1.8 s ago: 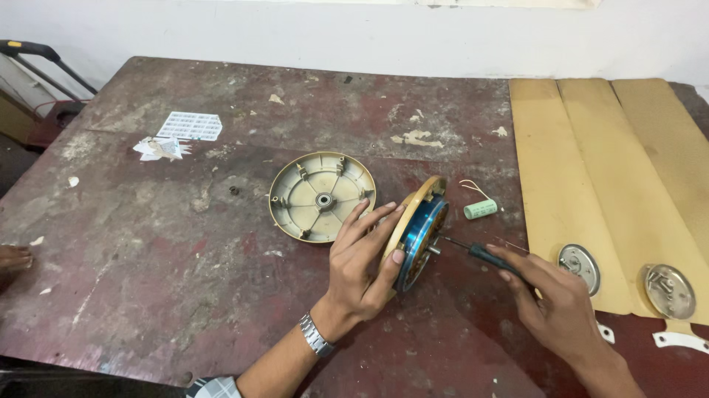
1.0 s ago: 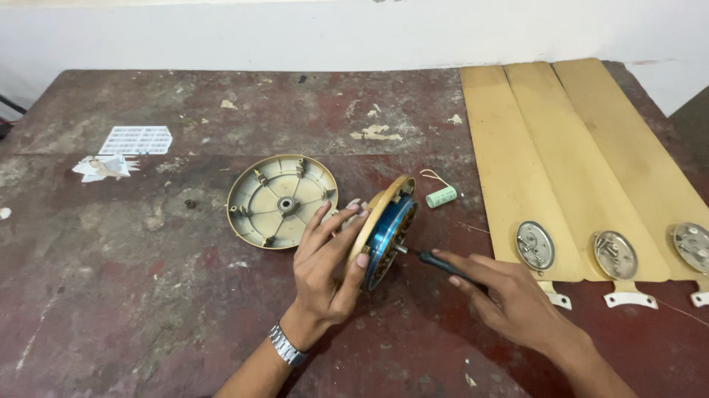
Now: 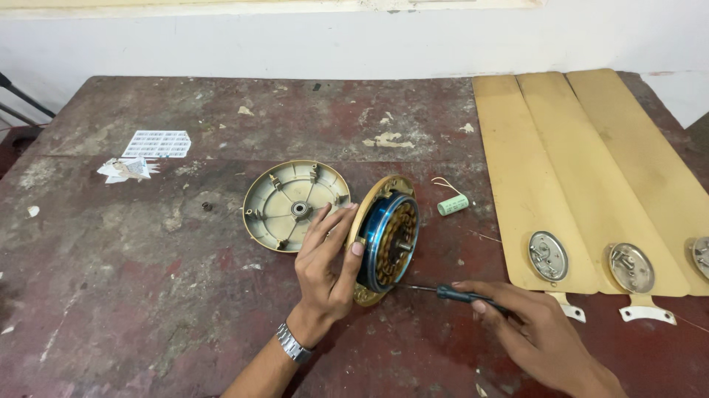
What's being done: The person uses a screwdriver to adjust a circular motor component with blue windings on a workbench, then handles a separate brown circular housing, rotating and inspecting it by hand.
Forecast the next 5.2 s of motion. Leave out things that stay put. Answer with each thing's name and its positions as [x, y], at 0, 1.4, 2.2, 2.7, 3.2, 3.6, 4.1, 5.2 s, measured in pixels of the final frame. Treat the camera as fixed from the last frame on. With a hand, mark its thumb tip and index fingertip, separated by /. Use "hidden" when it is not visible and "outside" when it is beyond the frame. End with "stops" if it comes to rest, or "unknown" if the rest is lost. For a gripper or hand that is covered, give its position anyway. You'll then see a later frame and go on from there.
screwdriver with dark green handle: [450, 293] [455, 269] [441, 258] [446, 255] [452, 267] [440, 267] [433, 274] [428, 267]
left hand: [357, 240]/[353, 208] [359, 246]/[351, 212] [368, 254]/[366, 219] [372, 259]/[370, 223] [371, 261]/[372, 226] stops
right hand: [477, 309]/[459, 280] [464, 276]/[459, 259] [455, 271]/[454, 257] [461, 263]/[455, 247] [464, 267]/[456, 256] [459, 278]/[445, 257] [445, 285]/[449, 280] [443, 287]/[440, 263]

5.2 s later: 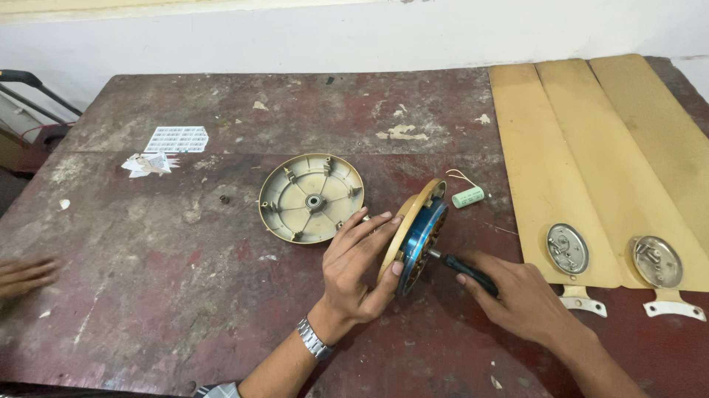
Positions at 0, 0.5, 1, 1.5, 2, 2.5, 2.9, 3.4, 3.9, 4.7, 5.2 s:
fan motor with blue ring and tan housing: [418, 237] [430, 232] [426, 237] [452, 258] [423, 235] [421, 238] [406, 229] [415, 231] [415, 230] [416, 230] [418, 224]
screwdriver with dark green handle: [456, 265] [459, 264] [444, 297] [444, 297] [444, 297] [405, 338] [437, 302] [439, 279] [441, 282] [457, 262] [470, 275]
pale green wired capacitor: [468, 197] [468, 197] [468, 197] [471, 219] [475, 218] [482, 216] stops
left hand: [399, 260]/[397, 226] [409, 261]/[414, 218] [389, 253]/[394, 221] [410, 271]/[419, 249] [384, 241]/[385, 217] [382, 241]/[384, 217] [371, 231]/[366, 202] [385, 244]/[382, 213] [382, 240]/[379, 211] [389, 241]/[384, 215] [391, 235]/[385, 211]
right hand: [466, 283]/[463, 258] [457, 270]/[467, 269] [466, 193]/[482, 177] [475, 250]/[478, 194] [473, 232]/[492, 190] [424, 339]/[432, 314] [461, 295]/[460, 262] [461, 273]/[455, 246] [454, 276]/[450, 245] [461, 261]/[458, 234] [469, 273]/[452, 248]

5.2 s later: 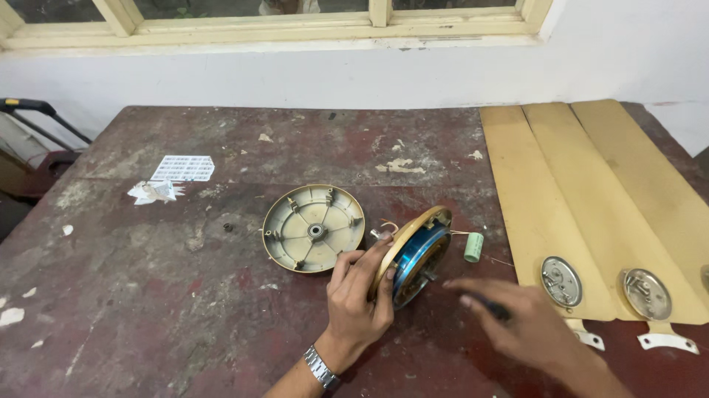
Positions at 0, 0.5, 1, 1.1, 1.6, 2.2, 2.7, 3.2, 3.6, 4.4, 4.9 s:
screwdriver with dark green handle: [471, 296] [463, 300] [470, 294] [472, 288] [471, 300] [488, 292] [492, 296] [490, 297] [485, 295] [487, 287] [490, 294]
left hand: [391, 265]/[385, 242] [390, 265]/[385, 236] [390, 264]/[382, 237] [390, 264]/[382, 237] [384, 264]/[373, 236] [386, 264]/[376, 235] [382, 263]/[371, 236] [380, 261]/[368, 234] [385, 266]/[375, 238] [394, 270]/[391, 246] [388, 268]/[383, 242]
right hand: [465, 304]/[448, 279] [463, 315]/[445, 283] [465, 299]/[467, 279] [468, 298]/[471, 276] [470, 303]/[467, 294] [489, 291]/[476, 282] [476, 300]/[466, 281] [468, 311]/[463, 288] [466, 307]/[462, 289] [479, 298]/[473, 283] [487, 301]/[480, 288]

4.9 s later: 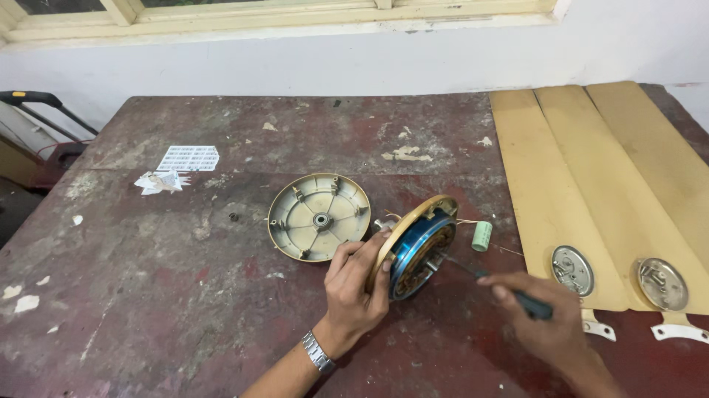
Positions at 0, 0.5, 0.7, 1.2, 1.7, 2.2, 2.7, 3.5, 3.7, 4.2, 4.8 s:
screwdriver with dark green handle: [493, 282] [482, 282] [473, 292] [484, 277] [475, 295] [487, 273] [484, 276] [476, 290] [476, 289] [482, 273] [481, 266]
right hand: [491, 287]/[484, 274] [486, 292]/[475, 284] [480, 298]/[470, 296] [489, 293]/[481, 290] [479, 301]/[469, 299] [492, 291]/[482, 291] [487, 290]/[479, 288] [486, 299]/[475, 302] [485, 298]/[474, 299] [493, 294]/[480, 290] [488, 284]/[473, 281]

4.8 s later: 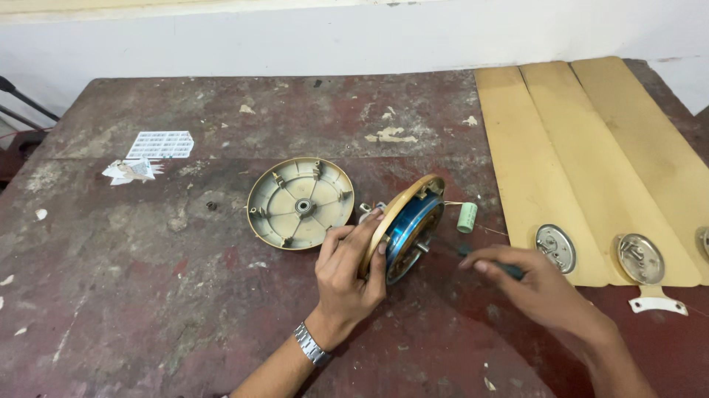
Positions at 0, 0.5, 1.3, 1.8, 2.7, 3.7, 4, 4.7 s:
screwdriver with dark green handle: [472, 255] [461, 277] [468, 283] [460, 282] [493, 244] [503, 242] [493, 248] [493, 240]
left hand: [381, 244]/[378, 219] [383, 245]/[379, 221] [384, 249]/[381, 223] [381, 242]/[374, 215] [376, 231]/[366, 208] [372, 233]/[364, 209] [372, 233]/[364, 209] [378, 237]/[370, 211]
right hand: [479, 273]/[463, 270] [476, 290]/[460, 282] [475, 291]/[465, 292] [474, 295]/[460, 291] [501, 256]/[491, 230] [504, 255]/[503, 233] [494, 261]/[492, 241] [494, 251]/[493, 232]

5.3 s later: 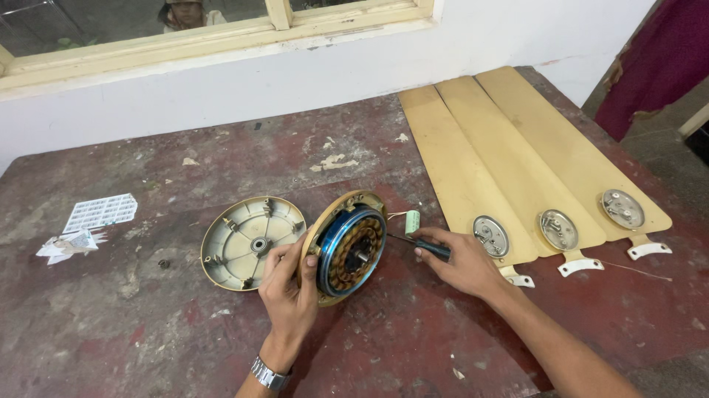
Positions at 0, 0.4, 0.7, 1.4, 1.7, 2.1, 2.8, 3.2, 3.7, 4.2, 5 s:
screwdriver with dark green handle: [420, 244] [429, 236] [433, 245] [419, 249] [409, 253] [405, 258] [388, 270] [399, 254] [423, 249] [440, 245] [440, 245]
left hand: [314, 254]/[303, 233] [312, 254]/[302, 232] [306, 252]/[298, 233] [310, 254]/[300, 233] [310, 254]/[300, 233] [306, 252]/[296, 232] [309, 252]/[299, 232] [312, 253]/[300, 231] [295, 251]/[291, 230] [295, 252]/[295, 232] [284, 266]/[307, 238]
right hand: [417, 252]/[417, 231] [427, 245]/[426, 228] [437, 251]/[434, 239] [419, 260]/[415, 242] [411, 263]/[409, 243] [407, 270]/[401, 247] [394, 281]/[383, 263] [401, 265]/[394, 249] [425, 253]/[428, 236] [398, 219]/[386, 207] [394, 206]/[370, 206]

